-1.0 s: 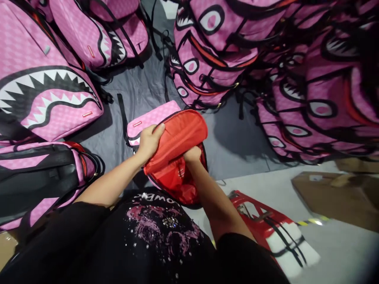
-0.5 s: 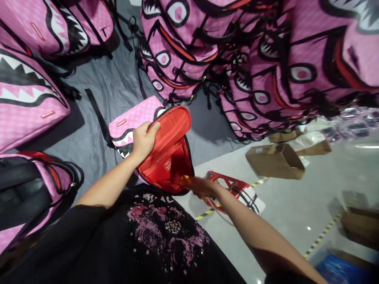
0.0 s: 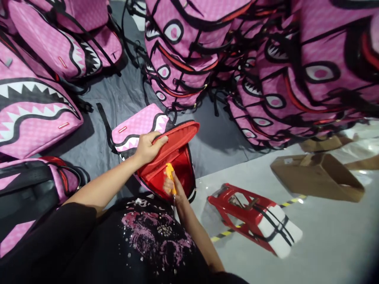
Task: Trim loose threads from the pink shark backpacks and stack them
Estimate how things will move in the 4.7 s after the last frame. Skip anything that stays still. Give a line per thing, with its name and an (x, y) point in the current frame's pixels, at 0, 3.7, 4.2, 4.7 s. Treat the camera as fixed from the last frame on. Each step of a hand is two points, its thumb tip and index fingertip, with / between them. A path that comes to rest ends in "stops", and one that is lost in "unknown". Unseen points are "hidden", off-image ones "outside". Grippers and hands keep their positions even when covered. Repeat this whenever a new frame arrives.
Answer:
pink shark backpack with red lining: (155, 151) hidden outside outside
yellow-handled thread trimming tool: (171, 175) hidden hidden (213, 62)
left hand: (169, 135)/(161, 144) outside outside outside

